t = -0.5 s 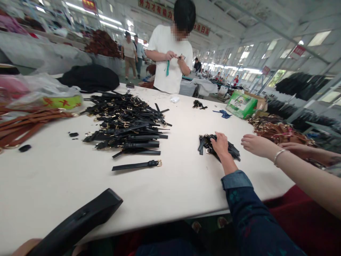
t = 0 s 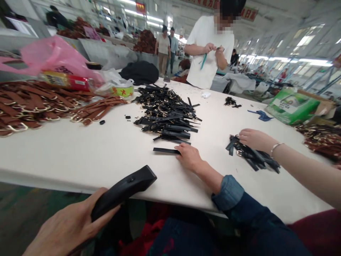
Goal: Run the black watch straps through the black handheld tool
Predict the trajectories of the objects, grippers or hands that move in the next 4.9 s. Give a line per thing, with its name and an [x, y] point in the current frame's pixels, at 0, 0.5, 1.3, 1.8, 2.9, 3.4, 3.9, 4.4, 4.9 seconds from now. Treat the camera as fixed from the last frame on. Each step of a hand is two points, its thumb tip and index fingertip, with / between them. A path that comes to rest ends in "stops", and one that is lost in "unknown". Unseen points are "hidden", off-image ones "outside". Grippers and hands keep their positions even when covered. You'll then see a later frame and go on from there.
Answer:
black handheld trimmer tool: hidden [119, 189] [144, 177] [145, 176] [145, 179] [148, 175] [151, 171] [145, 178] [145, 175]
black watch strap with gold buckle: [172, 151] [177, 169] stops
right hand: [180, 156]/[177, 153] [180, 172]/[174, 173] [169, 176]/[168, 171] [180, 173]/[178, 172] [173, 172]/[172, 173] [169, 168]/[169, 168] [170, 164]/[171, 169] [179, 174]/[172, 169] [177, 174]/[171, 171]

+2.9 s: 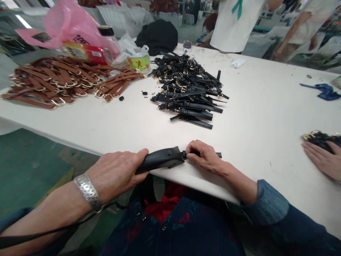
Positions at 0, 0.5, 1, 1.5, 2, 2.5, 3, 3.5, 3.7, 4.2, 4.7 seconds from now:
black handheld trimmer tool: [160, 159] [163, 156] [166, 152] [160, 158] [160, 155] [168, 151] [164, 154] [167, 145] [174, 152] [164, 152] [170, 151]
black watch strap with gold buckle: [198, 154] [192, 155] [196, 153] [195, 154] [195, 153] [196, 153] [196, 153] [192, 153] [195, 154] [191, 155] [194, 154]
right hand: [189, 155]/[188, 156] [185, 150]/[185, 151] [187, 147]/[187, 152] [196, 158]/[189, 152] [194, 157]/[187, 153] [193, 157]/[188, 154] [195, 158]/[191, 154] [193, 159]/[190, 150] stops

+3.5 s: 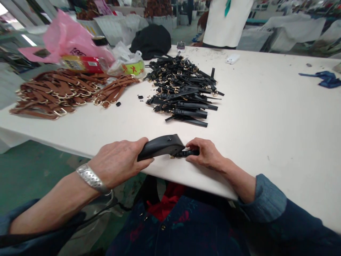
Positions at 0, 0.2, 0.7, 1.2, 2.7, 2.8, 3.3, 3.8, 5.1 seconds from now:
black handheld trimmer tool: [161, 146] [169, 152] [159, 153] [165, 151] [146, 151] [144, 151] [156, 164] [165, 157] [155, 158]
black watch strap with gold buckle: [192, 152] [194, 153] [192, 153] [195, 153] [192, 152] [192, 150] [196, 157] stops
left hand: [151, 160]/[143, 153] [156, 162]/[151, 156] [145, 160]/[142, 155] [152, 160]/[147, 155] [136, 164]/[128, 159] [134, 166]/[127, 161] [141, 177]/[137, 170] [154, 169]/[147, 164] [147, 170]/[138, 165]
right hand: [189, 158]/[186, 149] [190, 159]/[187, 148] [192, 159]/[187, 148] [191, 159]/[188, 149] [193, 154]/[191, 152] [194, 153]/[190, 153] [192, 161]/[189, 160] [193, 161]/[194, 160] [193, 162]/[191, 158]

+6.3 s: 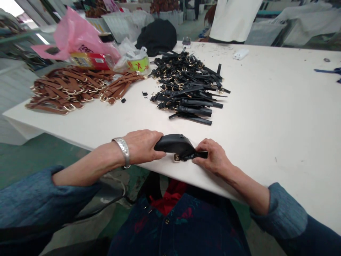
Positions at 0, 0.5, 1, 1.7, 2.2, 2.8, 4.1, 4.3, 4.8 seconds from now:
black handheld trimmer tool: [174, 144] [162, 149] [172, 147] [171, 147] [165, 158] [157, 153] [156, 163] [159, 166] [161, 162]
left hand: [165, 153]/[159, 149] [152, 158]/[148, 154] [161, 157]/[157, 153] [160, 156]/[155, 152] [154, 169]/[148, 164] [150, 167]/[144, 161] [146, 176]/[140, 169] [148, 180]/[143, 172] [154, 174]/[148, 171]
right hand: [196, 159]/[196, 154] [196, 160]/[195, 155] [196, 160]/[195, 155] [196, 160]/[195, 155] [196, 160]/[195, 155] [196, 160]/[195, 155] [197, 163]/[195, 162] stops

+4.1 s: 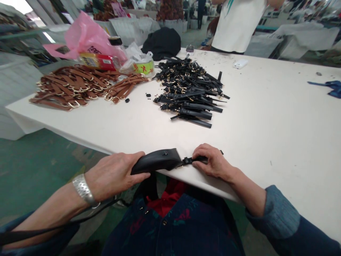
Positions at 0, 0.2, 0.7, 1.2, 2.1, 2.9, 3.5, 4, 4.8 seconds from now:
black handheld trimmer tool: [157, 161] [159, 165] [162, 161] [162, 161] [139, 147] [149, 149] [161, 153] [164, 153] [176, 152]
black watch strap with gold buckle: [199, 159] [199, 159] [198, 158] [196, 162] [301, 131] stops
black watch strap with gold buckle: [195, 113] [195, 113] [195, 113] [195, 113] [195, 113] [191, 150] [194, 152] [199, 153] [200, 153]
left hand: [147, 173]/[141, 167] [148, 176]/[144, 170] [154, 172]/[149, 169] [151, 173]/[149, 168] [131, 158]/[126, 155] [144, 159]/[134, 155] [152, 163]/[143, 159] [153, 163]/[143, 159] [163, 158]/[159, 156]
right hand: [196, 163]/[194, 162] [196, 164]/[194, 162] [196, 164]/[193, 160] [189, 168]/[189, 162] [217, 119]/[217, 114] [186, 154]/[184, 150] [194, 155]/[191, 152] [198, 156]/[193, 153] [198, 156]/[192, 151]

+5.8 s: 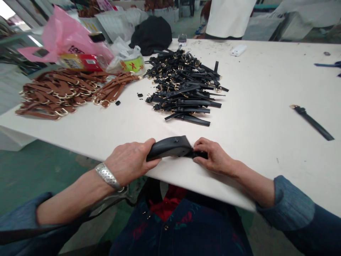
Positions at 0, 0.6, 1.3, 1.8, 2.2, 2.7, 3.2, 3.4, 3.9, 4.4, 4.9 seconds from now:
black handheld trimmer tool: [169, 147] [171, 155] [156, 155] [156, 155] [150, 159] [161, 154] [157, 158] [163, 153] [147, 159] [157, 168] [166, 169]
black watch strap with gold buckle: [200, 154] [200, 154] [196, 156] [193, 155] [191, 155] [193, 155] [200, 155] [200, 154] [194, 162] [200, 164] [202, 163]
left hand: [158, 159]/[150, 152] [158, 163]/[153, 158] [144, 168]/[138, 161] [145, 166]/[139, 160] [138, 171]/[133, 165] [149, 163]/[144, 157] [143, 167]/[138, 162] [151, 162]/[146, 156] [136, 173]/[130, 166] [142, 179]/[137, 174] [149, 180]/[147, 175]
right hand: [196, 158]/[191, 155] [196, 158]/[190, 155] [196, 160]/[193, 158] [187, 159]/[184, 152] [183, 159]/[179, 155] [188, 159]/[182, 156] [195, 159]/[192, 155] [198, 158]/[192, 154] [198, 163]/[195, 166] [198, 167]/[195, 170] [199, 167]/[197, 166]

